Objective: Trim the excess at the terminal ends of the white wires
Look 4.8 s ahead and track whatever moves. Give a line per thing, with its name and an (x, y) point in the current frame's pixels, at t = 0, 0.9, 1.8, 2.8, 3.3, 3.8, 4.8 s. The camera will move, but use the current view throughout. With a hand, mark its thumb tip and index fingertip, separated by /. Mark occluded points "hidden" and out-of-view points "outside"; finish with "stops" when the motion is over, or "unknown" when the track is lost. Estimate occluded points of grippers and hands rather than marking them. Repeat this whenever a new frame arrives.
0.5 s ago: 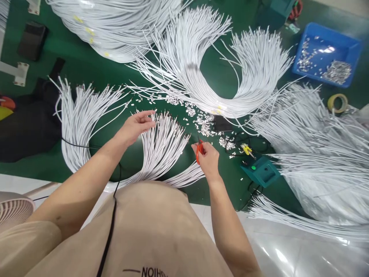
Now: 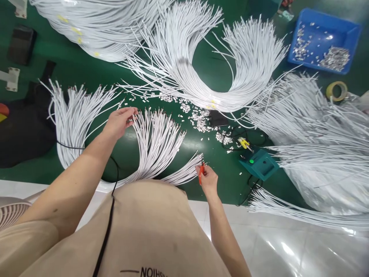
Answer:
red-handled scissors: (201, 171) (204, 183) (221, 200) (134, 242) (120, 271) (147, 266) (148, 268)
small bunch of white wires: (184, 172) (187, 174) (188, 182) (40, 271) outside outside outside
left hand: (135, 109)/(137, 110) (184, 181)/(187, 166) (183, 188)/(191, 180) (76, 238)/(93, 212) (89, 273)/(96, 237) outside/(104, 237) outside/(121, 231)
right hand: (197, 167)/(197, 170) (201, 178)/(200, 179) (218, 198)/(215, 195) (95, 246)/(111, 220) outside/(91, 249) (123, 271)/(120, 245) (126, 268)/(124, 257)

